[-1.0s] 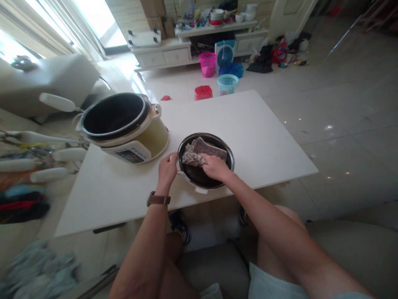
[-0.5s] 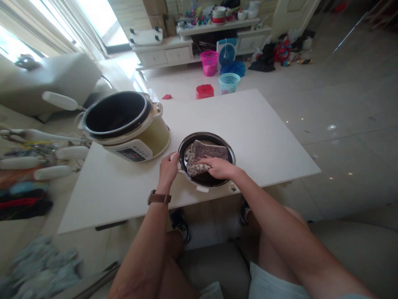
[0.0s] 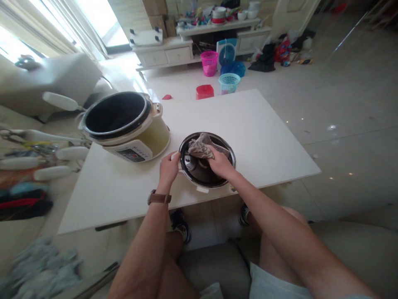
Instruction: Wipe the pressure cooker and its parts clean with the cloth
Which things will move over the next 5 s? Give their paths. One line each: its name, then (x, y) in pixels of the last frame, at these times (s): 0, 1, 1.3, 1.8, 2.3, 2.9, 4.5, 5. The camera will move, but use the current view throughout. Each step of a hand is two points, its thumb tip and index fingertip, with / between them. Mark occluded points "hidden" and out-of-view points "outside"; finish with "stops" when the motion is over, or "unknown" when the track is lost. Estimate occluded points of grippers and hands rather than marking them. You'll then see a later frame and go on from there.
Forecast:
brown patterned cloth: (202, 148) (203, 150) (203, 150) (201, 159) (205, 154) (227, 136) (202, 156) (204, 151)
right hand: (208, 158)/(201, 146) (202, 165)/(194, 153) (205, 165)/(193, 155) (205, 161)/(198, 157) (212, 161)/(206, 154) (231, 136)/(231, 126) (208, 167)/(204, 166) (211, 163)/(204, 158)

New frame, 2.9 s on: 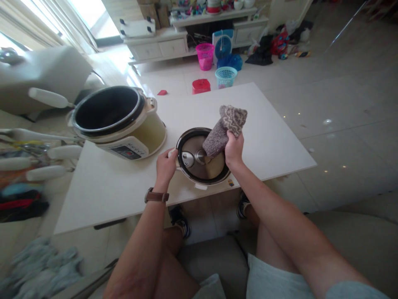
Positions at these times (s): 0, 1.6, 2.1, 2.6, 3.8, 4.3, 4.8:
brown patterned cloth: (224, 131) (199, 152) (201, 146) (201, 146) (202, 147) (202, 146) (199, 149)
right hand: (228, 131)/(228, 120) (206, 162)/(202, 162) (208, 159)/(202, 154) (206, 145)/(201, 141) (204, 154)/(197, 146) (210, 155)/(200, 148) (203, 148)/(201, 142)

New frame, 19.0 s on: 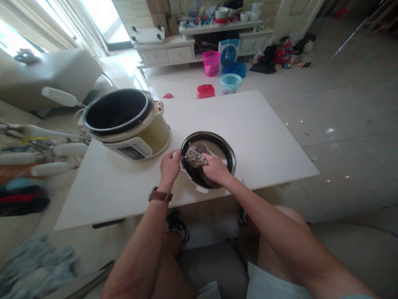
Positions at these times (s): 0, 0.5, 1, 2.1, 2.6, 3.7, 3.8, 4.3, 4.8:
brown patterned cloth: (198, 156) (206, 149) (203, 156) (217, 138) (207, 147) (226, 137) (225, 138) (220, 133) (195, 143)
left hand: (180, 151)/(183, 155) (181, 152)/(185, 152) (177, 153)/(181, 157) (184, 151)/(189, 152) (182, 151)/(187, 154) (182, 156)/(184, 158) (182, 157)/(183, 158) (182, 150)/(186, 153) (181, 143)/(189, 139)
right hand: (203, 164)/(198, 162) (206, 160)/(198, 149) (209, 170)/(196, 167) (222, 144)/(218, 137) (213, 160)/(207, 154) (234, 134)/(231, 133) (233, 134)/(229, 133) (230, 130)/(220, 132) unknown

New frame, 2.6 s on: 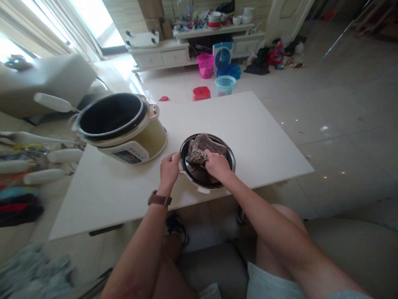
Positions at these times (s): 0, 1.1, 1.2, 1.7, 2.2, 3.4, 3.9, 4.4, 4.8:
brown patterned cloth: (204, 149) (221, 138) (220, 138) (216, 134) (191, 145) (206, 153) (197, 157) (195, 152) (193, 160)
round pressure cooker lid: (208, 162) (205, 161) (205, 162) (203, 163) (200, 164) (200, 160) (199, 161) (194, 160) (196, 159)
left hand: (178, 153)/(184, 156) (179, 158)/(181, 160) (179, 159)/(180, 160) (179, 152)/(182, 155) (177, 145)/(185, 141) (206, 168)/(216, 155) (187, 173)/(196, 159) (199, 167)/(207, 154) (189, 172)/(199, 162)
right hand: (210, 161)/(204, 156) (229, 135)/(226, 134) (229, 135)/(225, 134) (225, 131)/(216, 133) unknown

